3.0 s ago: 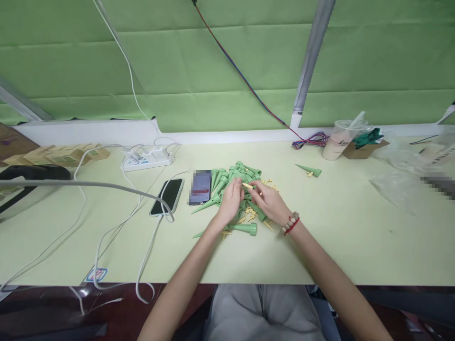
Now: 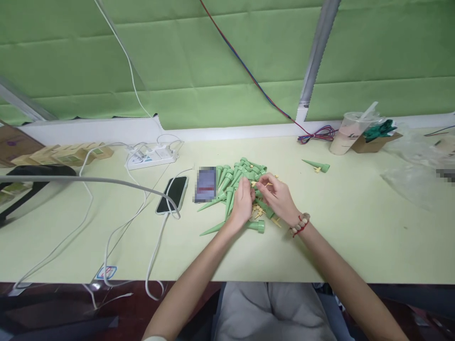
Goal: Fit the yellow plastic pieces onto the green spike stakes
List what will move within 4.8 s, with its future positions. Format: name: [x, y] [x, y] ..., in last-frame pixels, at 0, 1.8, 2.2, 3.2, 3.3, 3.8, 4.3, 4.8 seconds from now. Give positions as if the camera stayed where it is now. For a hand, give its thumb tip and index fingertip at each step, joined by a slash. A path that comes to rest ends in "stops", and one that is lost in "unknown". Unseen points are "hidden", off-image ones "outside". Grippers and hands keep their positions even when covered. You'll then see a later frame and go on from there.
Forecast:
green spike stake: [250, 180] [255, 178] [256, 177] [262, 180] [262, 178] [260, 177] [239, 172] [239, 171]
yellow plastic valve piece: [256, 184] [261, 184] [265, 178] [265, 187] [266, 183] [266, 181] [246, 170] [246, 170]
left hand: [248, 178]/[252, 192] [259, 182]/[260, 189] [262, 180]/[263, 182] [266, 185]/[266, 192] [266, 184]/[265, 192] [264, 183]/[266, 190] [242, 171]/[245, 182] [243, 171]/[243, 179]
right hand: [257, 184]/[259, 188] [262, 183]/[267, 198] [261, 183]/[262, 190] [266, 174]/[275, 191] [268, 172]/[273, 193] [268, 176]/[270, 194] [253, 207]/[259, 206] [253, 208]/[253, 208]

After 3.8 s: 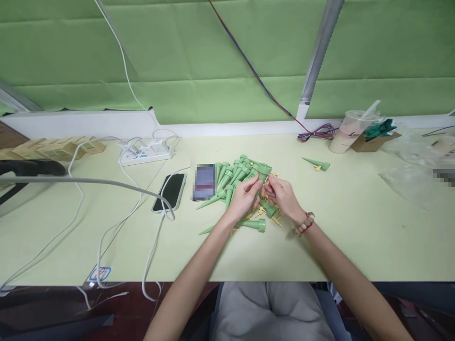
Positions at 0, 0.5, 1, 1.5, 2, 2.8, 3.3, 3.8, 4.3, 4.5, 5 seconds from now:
green spike stake: [262, 175] [240, 170] [239, 169] [242, 168] [245, 169] [254, 174] [254, 174] [241, 169] stops
yellow plastic valve piece: [267, 179] [247, 168] [247, 167] [250, 169] [254, 170] [262, 175] [262, 176] [249, 169] stops
small yellow plastic pin: hidden hidden [254, 207] [268, 174] [274, 171] [265, 175] [264, 174] hidden hidden hidden hidden
small yellow plastic pin: hidden hidden hidden hidden hidden hidden hidden hidden hidden [255, 207] [266, 176]
left hand: [266, 182]/[268, 188] [243, 169]/[246, 181] [244, 169]/[243, 177] [245, 171]/[247, 170] [248, 172]/[247, 165] [259, 177]/[255, 171] [256, 176]/[253, 170] [244, 171]/[240, 166] [242, 171]/[239, 165] [242, 171]/[239, 165] [245, 171]/[244, 166]
right hand: [270, 175]/[271, 193] [254, 206]/[260, 205] [253, 207]/[253, 207] [269, 177]/[269, 168] [274, 174]/[273, 169] [261, 181]/[262, 173] [262, 180]/[262, 173] [262, 220]/[255, 220] [267, 214]/[255, 209] [267, 212]/[255, 208] [266, 179]/[259, 171]

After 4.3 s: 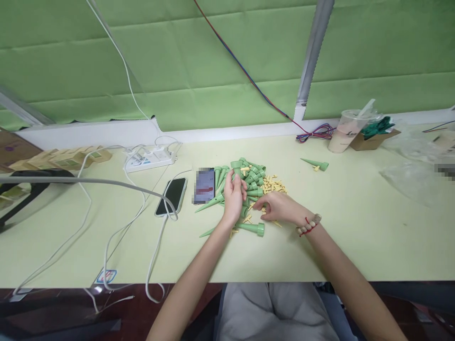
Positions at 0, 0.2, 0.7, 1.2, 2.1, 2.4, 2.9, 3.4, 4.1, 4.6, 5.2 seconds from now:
green spike stake: [237, 171] [237, 172] [239, 174] [244, 172] [250, 174] [246, 173] [249, 174] [250, 173] [250, 177] [254, 176] [263, 179]
yellow plastic valve piece: [245, 170] [244, 171] [247, 170] [254, 172] [259, 175] hidden hidden hidden hidden [261, 180] [269, 185]
small yellow plastic pin: hidden [254, 208] [262, 178] [267, 173] [265, 174] [282, 189] [311, 215] [341, 243] [277, 181] stops
left hand: [239, 174]/[237, 168] [239, 173]/[237, 168] [242, 173]/[241, 168] [247, 176]/[245, 167] [252, 177]/[250, 170] [250, 176]/[247, 168] [252, 177]/[249, 170] [253, 179]/[251, 170] [254, 180]/[254, 175] [256, 180]/[256, 176] [260, 187]/[261, 178]
right hand: [266, 215]/[254, 211] [266, 213]/[254, 209] [262, 180]/[256, 173] [267, 176]/[267, 172] [267, 173]/[262, 183] [302, 156]/[288, 168] [296, 152]/[291, 161] [336, 247]/[338, 247] [276, 180]/[275, 180] [275, 182]/[272, 178] [276, 181]/[272, 192]

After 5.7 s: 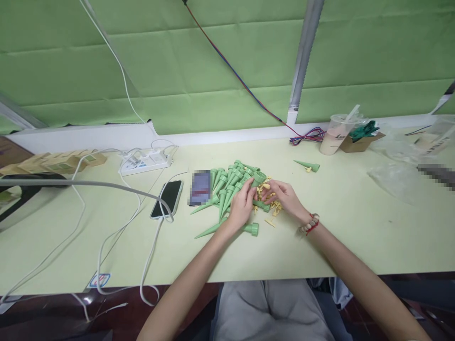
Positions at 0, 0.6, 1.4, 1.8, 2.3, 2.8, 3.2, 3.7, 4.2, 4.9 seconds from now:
green spike stake: [257, 181] [258, 181] [261, 182] [260, 182] [263, 183] [303, 168] [303, 175] [302, 168] [301, 174] [298, 170]
yellow plastic valve piece: [262, 187] [263, 188] [263, 191] [263, 191] [268, 190] [312, 169] [310, 175] [307, 170] hidden hidden
small yellow plastic pin: [267, 181] [267, 185] [268, 188] [267, 189] [271, 187] [313, 168] hidden hidden hidden hidden
left hand: [253, 189]/[255, 179] [253, 188]/[255, 178] [256, 188]/[259, 178] [257, 188]/[259, 179] [261, 191]/[261, 182] [255, 186]/[255, 179] [251, 187]/[252, 181] [254, 190]/[256, 183] [254, 190]/[256, 182] [263, 205]/[263, 200]
right hand: [268, 182]/[263, 192] [269, 181]/[265, 198] [270, 181]/[269, 196] [268, 182]/[269, 196] [269, 181]/[265, 191] [297, 170]/[304, 166] [307, 180]/[308, 173] [300, 172]/[306, 170] [299, 174]/[305, 170] [296, 177]/[296, 174]

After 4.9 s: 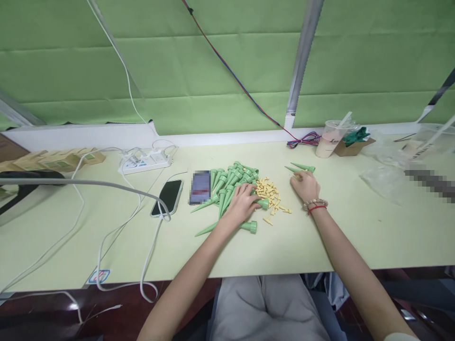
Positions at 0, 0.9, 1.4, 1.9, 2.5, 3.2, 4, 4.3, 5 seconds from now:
green spike stake: [260, 203] [252, 184] [251, 181] [250, 181] [253, 182] [256, 182] [256, 183] [255, 189] [254, 183]
left hand: [261, 204]/[261, 200] [255, 187]/[251, 181] [256, 183]/[257, 186] [253, 181]/[257, 182] [264, 192]/[254, 187] [264, 193]/[257, 195] [263, 193]/[259, 196] [264, 197]/[255, 205] [259, 189]/[261, 193]
right hand: [293, 178]/[293, 176] [266, 192]/[263, 186] [268, 186]/[267, 182] [269, 180]/[269, 180] [269, 182]/[266, 176] [267, 187]/[269, 188] [266, 187]/[263, 184] [265, 187]/[262, 191] [264, 188]/[263, 183]

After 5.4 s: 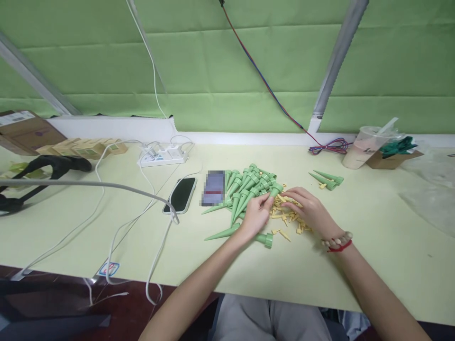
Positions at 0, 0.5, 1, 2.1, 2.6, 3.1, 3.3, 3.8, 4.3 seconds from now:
left hand: [277, 197]/[277, 210] [276, 197]/[282, 196] stops
right hand: [284, 204]/[280, 197] [287, 199]/[280, 195] [293, 188]/[288, 210] [283, 197]/[285, 206] [288, 189]/[293, 208] [287, 194]/[288, 208] [289, 190]/[291, 209] [284, 196]/[285, 206] [288, 189]/[291, 208]

